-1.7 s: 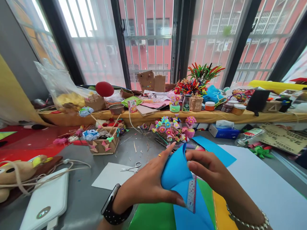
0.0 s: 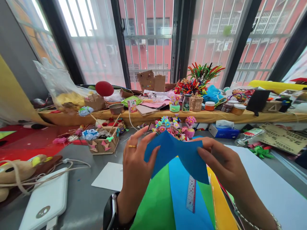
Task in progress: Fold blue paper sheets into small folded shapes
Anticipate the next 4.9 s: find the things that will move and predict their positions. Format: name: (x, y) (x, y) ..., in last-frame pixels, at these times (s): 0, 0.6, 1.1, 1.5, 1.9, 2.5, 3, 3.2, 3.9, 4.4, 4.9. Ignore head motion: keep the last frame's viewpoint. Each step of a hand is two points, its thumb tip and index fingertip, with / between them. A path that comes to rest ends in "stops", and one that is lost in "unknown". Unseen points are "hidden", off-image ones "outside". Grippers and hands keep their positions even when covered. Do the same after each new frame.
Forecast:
blue paper sheet: (177, 149) (177, 150) (175, 152) (176, 162) (178, 166) (182, 176) (185, 187) (186, 190) (180, 209) (184, 211) (183, 211)
left hand: (156, 145)/(155, 134) (166, 156)/(167, 154) (169, 162)/(173, 160) (168, 160)/(172, 159) (170, 161)/(175, 162) (173, 164)/(176, 163) (173, 167)/(175, 172) (173, 168)/(176, 172) (176, 186)/(180, 190) (179, 186)/(185, 195) (178, 187)/(184, 196)
right hand: (200, 150)/(197, 154) (185, 148)/(184, 138) (187, 152)/(181, 150) (180, 159)/(175, 160) (181, 160)/(175, 159) (183, 160)/(176, 162) (181, 162)/(175, 166) (182, 163)/(175, 168) (188, 194)/(186, 192) (192, 195)/(189, 196) (191, 193)/(190, 193)

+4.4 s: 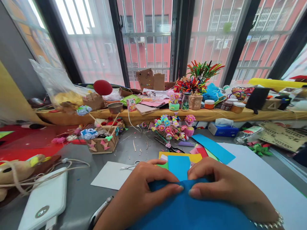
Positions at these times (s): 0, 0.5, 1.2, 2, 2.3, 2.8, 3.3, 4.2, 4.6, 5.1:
blue paper sheet: (182, 210) (182, 210) (178, 206) (172, 163) (170, 162) (168, 159) (161, 141) (147, 133) (148, 130) (145, 131)
left hand: (178, 185)/(183, 194) (176, 186)/(183, 195) (168, 193)/(156, 192) (146, 146)/(150, 137) (151, 148)/(152, 146) (150, 144)/(149, 144) (146, 140)/(148, 139) (161, 143)/(155, 135) (163, 145)/(159, 139) (162, 145)/(158, 141)
right hand: (191, 194)/(188, 195) (190, 191)/(189, 192) (189, 191)/(193, 188) (192, 158)/(194, 161) (191, 161)/(194, 165) (191, 157)/(193, 162) (190, 153)/(188, 155) (181, 153)/(179, 156) (181, 151)/(179, 155) (181, 151)/(181, 156)

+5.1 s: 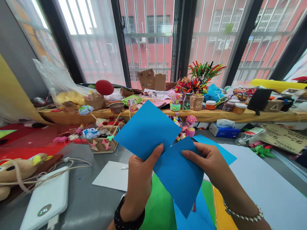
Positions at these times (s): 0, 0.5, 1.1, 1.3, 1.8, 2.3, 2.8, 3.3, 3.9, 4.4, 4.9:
blue paper sheet: (148, 131) (151, 129) (172, 150) (174, 153) (178, 148) (181, 138) (169, 142) (177, 157) (191, 173) (193, 176) (193, 176)
blue paper square: (181, 176) (183, 174) (173, 186) stops
left hand: (164, 145)/(161, 141) (162, 143)/(158, 139) (174, 164)/(170, 154) (173, 161)/(171, 155) (171, 158)/(171, 160) (171, 149)/(172, 156) (161, 143)/(171, 142) (173, 154)/(174, 166) (184, 168)/(175, 185) (187, 170)/(187, 188) (187, 169)/(186, 185)
right hand: (183, 152)/(183, 157) (181, 154)/(178, 156) (199, 133)/(182, 145) (184, 146)/(189, 152) (184, 144)/(183, 142) (190, 141)/(189, 138) (184, 155)/(170, 144) (189, 151)/(184, 136) (190, 148)/(190, 153) (190, 148)/(190, 152) (187, 150)/(189, 154)

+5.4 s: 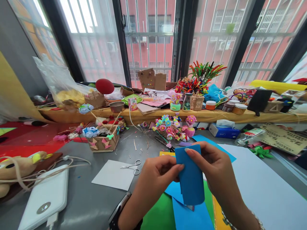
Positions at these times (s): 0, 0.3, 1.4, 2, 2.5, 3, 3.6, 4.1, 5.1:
blue paper sheet: (190, 175) (191, 177) (184, 174) (183, 177) (184, 182) (187, 183) (186, 179) (181, 172) (175, 167)
left hand: (184, 166)/(183, 172) (186, 169)/(186, 177) (181, 167)/(180, 175) (176, 162)/(176, 166) (171, 164)/(175, 165) (168, 164)/(172, 165) (166, 165)/(170, 165) (161, 162)/(165, 164) (167, 165)/(170, 168)
right hand: (186, 150)/(188, 154) (184, 153)/(186, 159) (185, 151)/(184, 155) (182, 155)/(184, 156) (179, 162)/(179, 162) (181, 163)/(180, 164) (181, 161)/(180, 164) (181, 160)/(183, 165) (194, 159)/(192, 162)

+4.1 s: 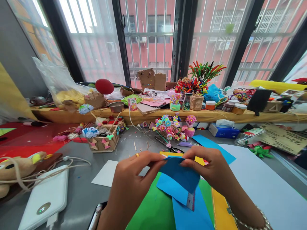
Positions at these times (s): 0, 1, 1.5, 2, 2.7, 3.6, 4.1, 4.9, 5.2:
blue paper sheet: (180, 172) (175, 167) (178, 166) (179, 174) (170, 163) (166, 174) (165, 171) (165, 161) (172, 169)
left hand: (161, 162)/(164, 164) (166, 165)/(170, 168) (168, 164)/(171, 168) (171, 171)/(174, 173) (158, 162)/(161, 164) (159, 173)/(161, 175) (146, 169)/(150, 172) (152, 165)/(156, 164) (168, 171)/(171, 175)
right hand: (181, 160)/(183, 165) (194, 159)/(192, 162) (191, 163)/(186, 157) (183, 168)/(180, 171) (194, 154)/(191, 157) (176, 168)/(172, 173) (180, 165)/(177, 171) (196, 150)/(190, 150) (176, 169)/(174, 170)

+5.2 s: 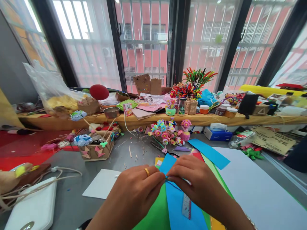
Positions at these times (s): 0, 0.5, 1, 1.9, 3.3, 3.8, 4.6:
blue paper sheet: (166, 177) (167, 177) (173, 157) (171, 153) (168, 150) (173, 153) (177, 159)
left hand: (162, 180)/(165, 184) (151, 176)/(156, 177) (170, 168)/(171, 176) (173, 173)/(166, 182) (171, 171)/(172, 176) (174, 173)/(173, 176) (173, 170)/(169, 177)
right hand: (170, 177)/(168, 179) (177, 172)/(175, 178) (182, 151)/(181, 156) (179, 158)/(186, 168) (177, 159)/(178, 169) (173, 166)/(171, 165) (174, 163)/(172, 162)

